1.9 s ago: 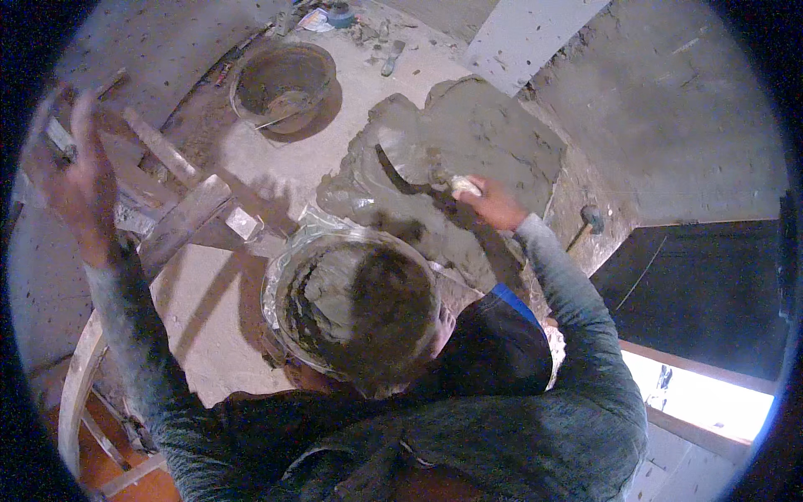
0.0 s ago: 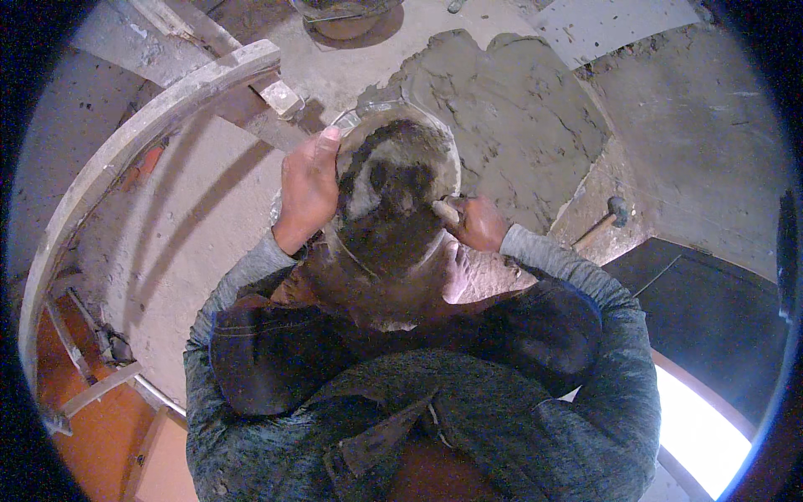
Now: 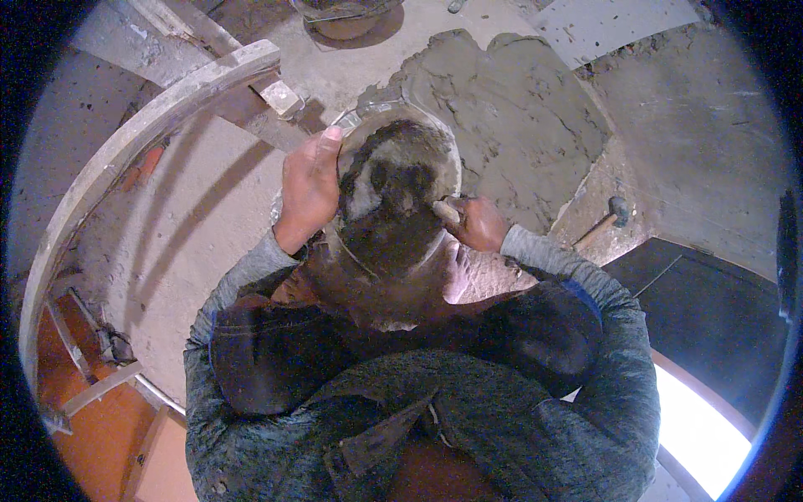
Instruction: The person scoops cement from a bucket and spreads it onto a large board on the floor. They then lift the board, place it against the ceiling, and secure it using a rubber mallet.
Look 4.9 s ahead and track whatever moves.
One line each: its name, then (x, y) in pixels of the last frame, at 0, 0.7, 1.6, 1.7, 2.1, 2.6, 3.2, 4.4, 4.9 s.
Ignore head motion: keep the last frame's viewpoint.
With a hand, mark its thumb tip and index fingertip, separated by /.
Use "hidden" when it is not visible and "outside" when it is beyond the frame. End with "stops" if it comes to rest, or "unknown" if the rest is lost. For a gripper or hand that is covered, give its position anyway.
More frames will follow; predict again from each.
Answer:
cement bucket with pale rim: (395, 201) (391, 203) (388, 202) (385, 205) (391, 201) (389, 201) (372, 195) (353, 203) (356, 199)
trowel with wooden handle: (424, 203) (391, 223) (413, 203) (423, 211) (428, 216) (400, 237) (425, 228) (524, 33) (526, 33)
left hand: (334, 131)/(341, 143) (328, 138)/(333, 144) (317, 141)/(321, 155) (317, 143)/(321, 156) (321, 140)/(326, 149) (322, 133)/(328, 146) (277, 139)/(281, 162) (252, 151)/(260, 176) (255, 138)/(262, 154)
right hand: (442, 215)/(449, 215) (419, 242)/(410, 221) (449, 223)/(434, 205) (467, 228)/(450, 209) (459, 237)/(446, 213) (425, 247)/(426, 239) (472, 252)/(455, 229) (529, 55)/(537, 54) (532, 61)/(542, 48)

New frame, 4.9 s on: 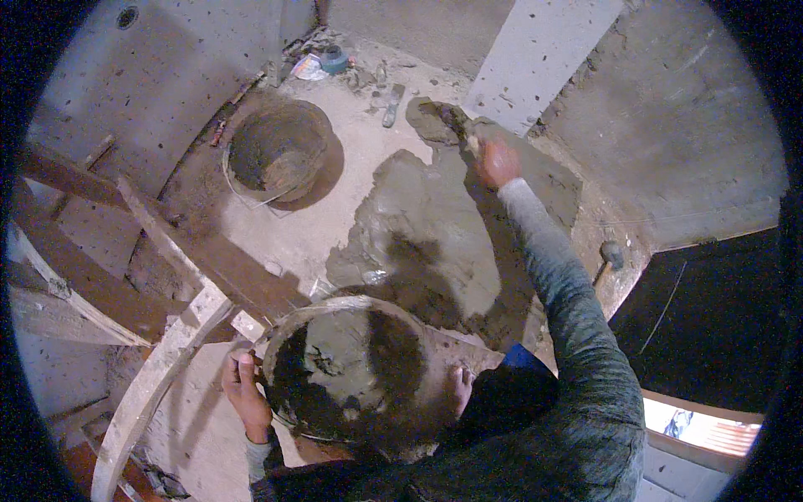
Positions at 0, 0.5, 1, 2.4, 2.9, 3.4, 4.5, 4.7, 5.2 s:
cement bucket with pale rim: (348, 370) (349, 374) (350, 373) (347, 374) (349, 372) (341, 363) (295, 442) (260, 436) (231, 424)
trowel with wooden handle: (459, 127) (461, 137) (457, 126) (445, 129) (446, 152) (444, 182) (267, 419) stops
left hand: (241, 355)/(253, 363) (242, 357)/(256, 366) (243, 356)/(256, 368) (243, 357)/(257, 368) (243, 358)/(259, 366) (242, 354)/(255, 370) outside (171, 495)/(187, 497) (139, 450)/(142, 437)
right hand: (475, 157)/(480, 136) (477, 151)/(485, 144) (465, 135)/(477, 138) (452, 141)/(464, 144) (456, 155)/(462, 170) (462, 188)/(467, 199) (419, 352)/(396, 330) (494, 243)/(486, 241) (551, 307)/(552, 307)

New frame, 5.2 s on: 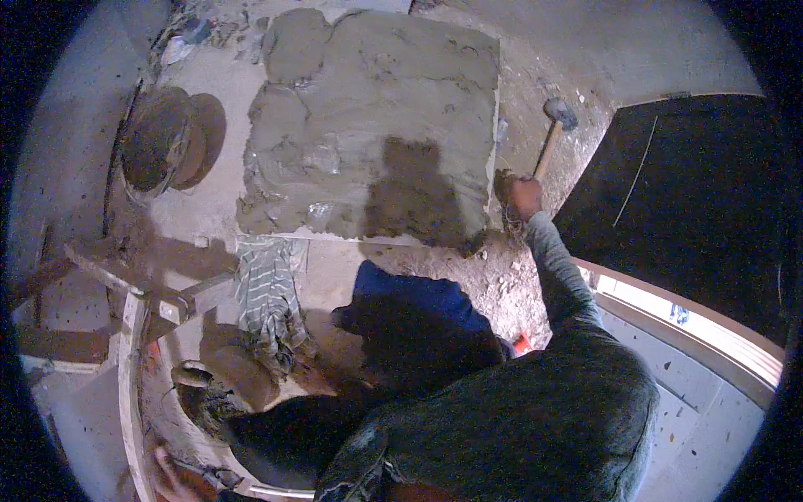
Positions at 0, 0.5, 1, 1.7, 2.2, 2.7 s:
large cement-covered tile board: (374, 128) (371, 127) (374, 121) (377, 129) (414, 132) hidden
left hand: (154, 450)/(157, 439) (232, 130)/(220, 136) (246, 108)/(251, 121) (223, 103)/(247, 106) (133, 92)/(169, 84) unknown
right hand: (507, 183)/(510, 183) (496, 164)/(491, 172) (496, 160)/(487, 167) (522, 188)/(507, 185) (631, 238)/(603, 234) (772, 258)/(748, 252)

